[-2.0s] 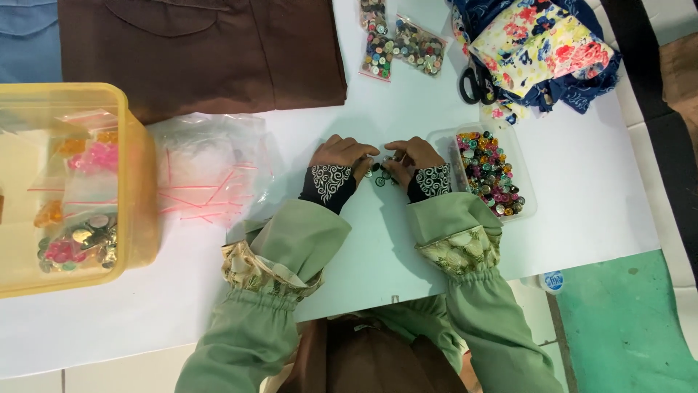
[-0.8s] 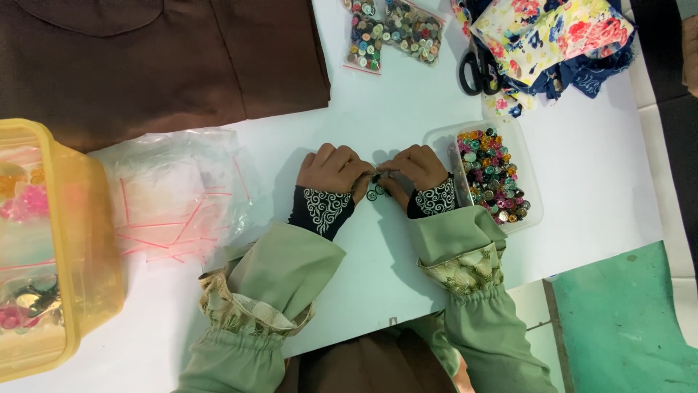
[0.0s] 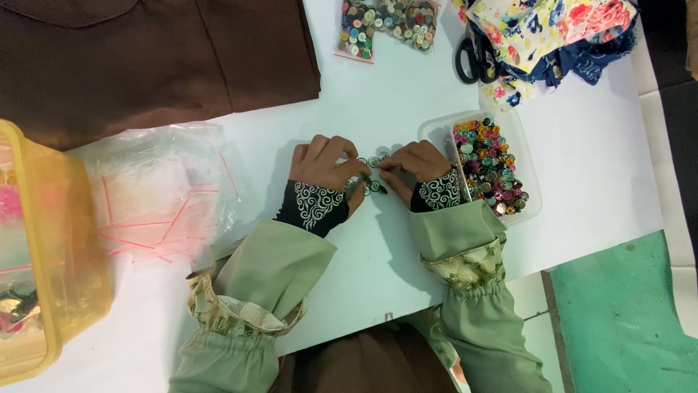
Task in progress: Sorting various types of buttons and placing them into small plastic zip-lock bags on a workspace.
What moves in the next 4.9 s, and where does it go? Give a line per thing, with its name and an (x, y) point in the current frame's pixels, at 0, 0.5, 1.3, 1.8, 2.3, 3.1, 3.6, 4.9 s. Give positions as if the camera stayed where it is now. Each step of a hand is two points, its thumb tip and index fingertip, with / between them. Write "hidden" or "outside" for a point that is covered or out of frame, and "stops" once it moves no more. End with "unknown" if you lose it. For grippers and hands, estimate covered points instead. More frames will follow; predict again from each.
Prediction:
cluster of dark green round buttons: (372, 175) (370, 179) (371, 185) (374, 189) (377, 174) (377, 175) (362, 177) (365, 174)
left hand: (358, 183)/(359, 175) (354, 170)/(354, 168) (347, 161)/(357, 155) (348, 161)/(358, 155) (347, 161)/(358, 156) (348, 157)/(357, 153) (352, 183)/(357, 164) (355, 196)/(354, 148)
right hand: (379, 165)/(380, 158) (380, 151)/(379, 152) (377, 177)/(376, 172) (384, 167)/(382, 165) (382, 185)/(387, 185) (380, 179)/(378, 173) (367, 183)/(367, 178) (376, 201)/(378, 146)

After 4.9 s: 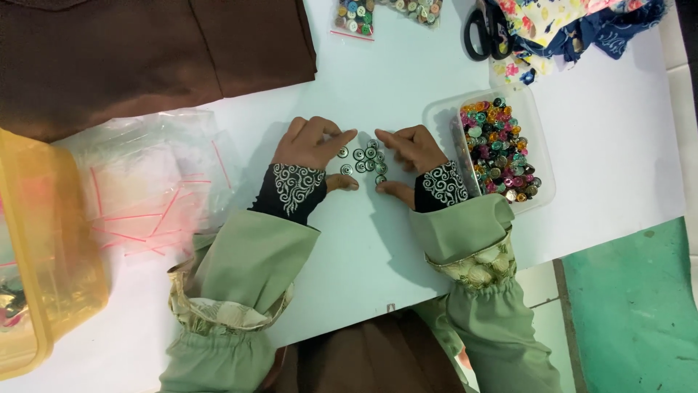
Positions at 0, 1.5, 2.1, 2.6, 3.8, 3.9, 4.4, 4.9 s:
cluster of dark green round buttons: (365, 160) (372, 161) (372, 170) (369, 167) (367, 170) stops
left hand: (355, 183)/(354, 133) (379, 174)/(369, 153) (387, 179)/(378, 148) (383, 181)/(377, 150) (372, 183)/(371, 168) (371, 180)/(371, 171) (371, 187)/(373, 173) (356, 185)/(364, 159)
right hand: (378, 189)/(380, 130) (383, 150)/(392, 145) (385, 161)/(389, 147) (382, 155)/(381, 136) (386, 153)/(382, 140) (379, 164)/(377, 152) (385, 155)/(388, 155) (378, 192)/(380, 174)

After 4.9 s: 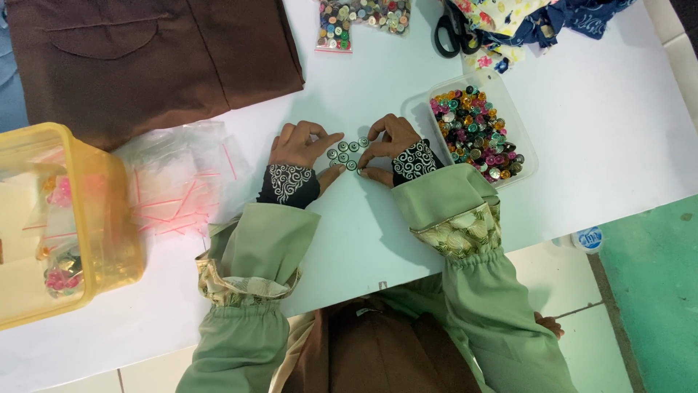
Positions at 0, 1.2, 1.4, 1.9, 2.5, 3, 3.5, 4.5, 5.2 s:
left hand: (339, 163)/(341, 138) (335, 161)/(334, 148) (334, 160)/(332, 146) (347, 157)/(346, 155) (351, 143)/(350, 145) (357, 167)/(352, 169) (356, 161)/(351, 162) (346, 159)/(338, 137) (349, 160)/(339, 135)
right hand: (360, 169)/(361, 153) (354, 159)/(355, 157) (366, 152)/(367, 150) (372, 144)/(374, 138) (375, 136)/(375, 130) (376, 142)/(376, 140) (368, 157)/(369, 152) (383, 135)/(371, 128) (384, 134)/(373, 122)

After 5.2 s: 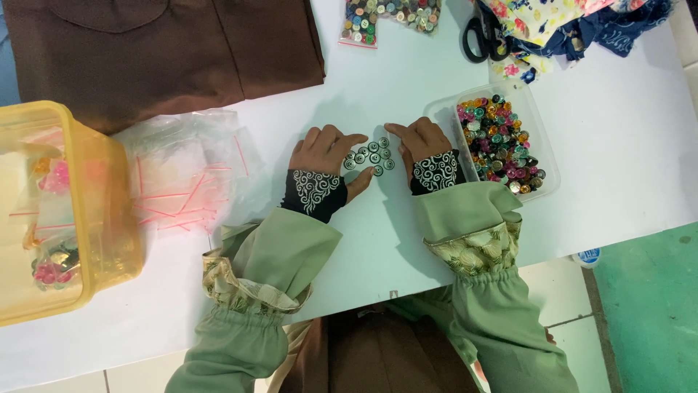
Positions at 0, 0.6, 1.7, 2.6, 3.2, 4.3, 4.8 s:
small clear zip-lock bag: hidden hidden hidden (183, 184) (198, 160) (307, 138) (306, 151)
left hand: (370, 165)/(363, 138) (358, 185)/(352, 166) (232, 242)/(191, 231) (206, 249)/(183, 216) (233, 242)/(192, 214) (276, 136)/(297, 138) (309, 139)/(288, 149)
right hand: (403, 138)/(393, 125) (408, 137)/(392, 120) (181, 199)/(144, 176) (192, 175)/(188, 165) (220, 162)/(216, 151) (326, 144)/(325, 118) (307, 162)/(314, 148)

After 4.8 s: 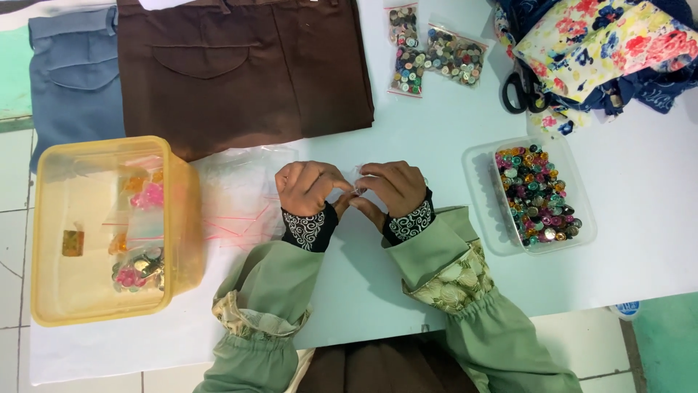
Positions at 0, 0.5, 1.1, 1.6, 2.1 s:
small clear zip-lock bag: (351, 186) (347, 186) (348, 184) (348, 189) (365, 205)
left hand: (354, 175)/(336, 184) (366, 189)/(350, 173) (353, 167)/(355, 154) (368, 189)/(359, 168) (390, 206)/(376, 187)
right hand: (351, 196)/(358, 184) (351, 195)/(354, 184) (348, 200)/(345, 190) (417, 177)/(404, 161) (412, 193)/(416, 210)

